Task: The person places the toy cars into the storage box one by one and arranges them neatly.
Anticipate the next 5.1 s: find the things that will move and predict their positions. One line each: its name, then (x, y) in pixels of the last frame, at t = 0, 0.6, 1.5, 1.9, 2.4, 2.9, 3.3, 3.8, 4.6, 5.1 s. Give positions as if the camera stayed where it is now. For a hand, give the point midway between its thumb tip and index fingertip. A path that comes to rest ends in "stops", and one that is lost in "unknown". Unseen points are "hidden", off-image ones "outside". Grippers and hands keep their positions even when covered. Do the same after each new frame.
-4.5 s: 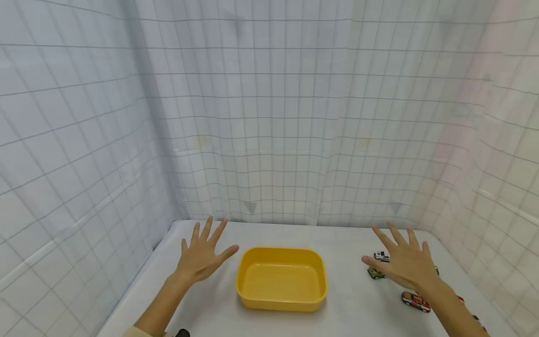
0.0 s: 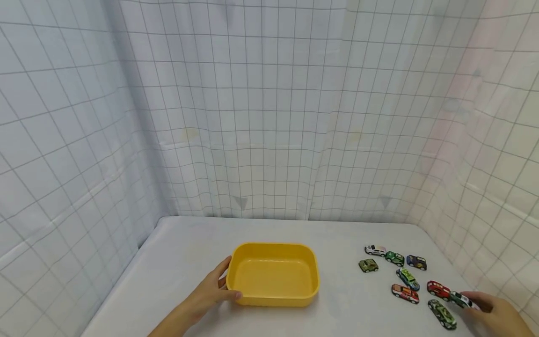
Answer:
green and white toy car: hidden (450, 290) (423, 275) (414, 271) (403, 269) (387, 267) (370, 266) (356, 262) (337, 257) (323, 254)

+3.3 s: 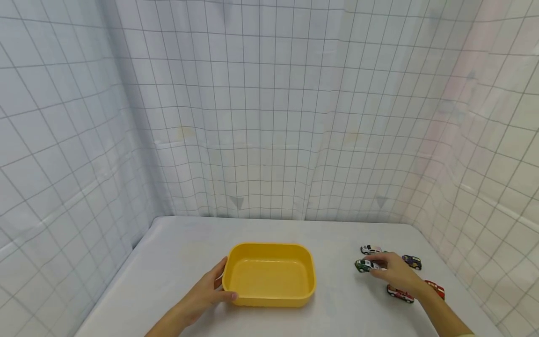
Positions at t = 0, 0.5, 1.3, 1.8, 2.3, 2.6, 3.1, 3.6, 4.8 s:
green and white toy car: (365, 266) (352, 262) (333, 257) (319, 254) (307, 253) (300, 254) (286, 256) (272, 260) (245, 267)
right hand: (356, 265) (342, 263) (324, 257) (311, 254) (298, 254) (292, 254) (278, 256) (264, 261) (238, 265)

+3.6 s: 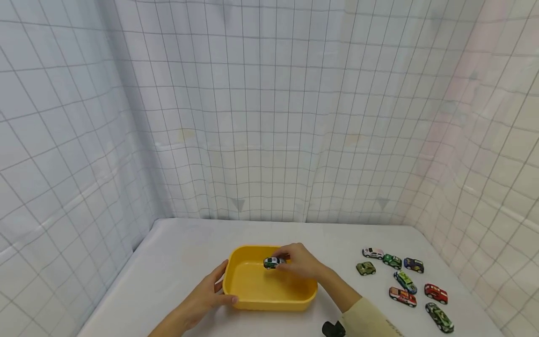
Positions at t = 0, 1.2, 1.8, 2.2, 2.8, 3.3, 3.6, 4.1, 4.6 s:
green and white toy car: (273, 263) (246, 269) stops
right hand: (265, 263) (238, 268) (238, 267) (240, 264) (246, 262) (255, 259) (260, 258) (270, 255) (282, 253)

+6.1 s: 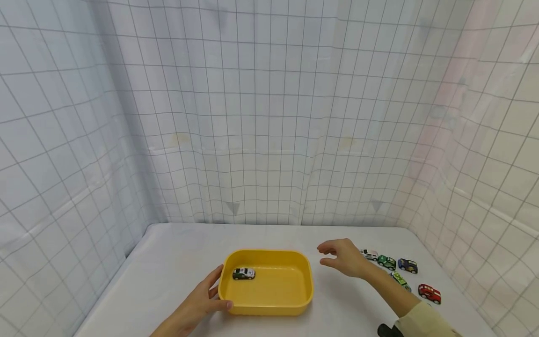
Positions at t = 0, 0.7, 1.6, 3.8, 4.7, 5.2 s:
long green camouflage toy car: (433, 317) (433, 317) (433, 317) (428, 306) (387, 280) (373, 272)
right hand: (309, 256) (338, 257) (381, 265) (414, 307) (373, 279) (360, 273)

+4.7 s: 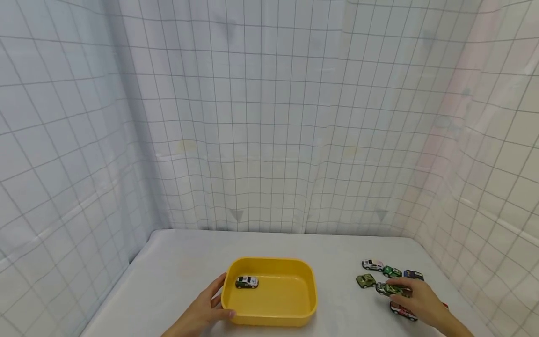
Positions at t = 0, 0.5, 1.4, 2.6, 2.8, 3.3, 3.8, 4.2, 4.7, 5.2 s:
long green camouflage toy car: (392, 290) (378, 282) (331, 267) (286, 272) (280, 271) (272, 275) (270, 279) stops
right hand: (378, 289) (365, 283) (316, 267) (274, 273) (269, 273) (260, 277) (260, 280) (259, 281) (259, 278) (266, 274)

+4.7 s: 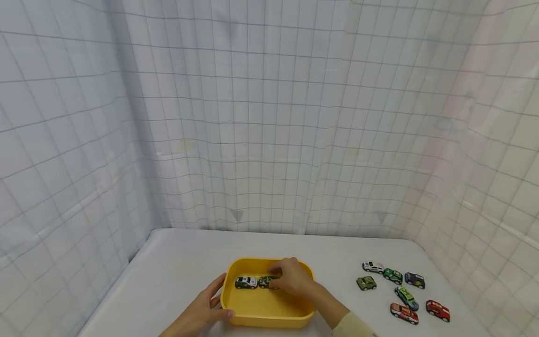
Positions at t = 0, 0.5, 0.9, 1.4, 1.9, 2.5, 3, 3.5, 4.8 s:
right hand: (259, 279) (266, 274) (277, 270) (288, 267) (301, 266) (315, 270) (329, 279) (344, 286) (387, 300)

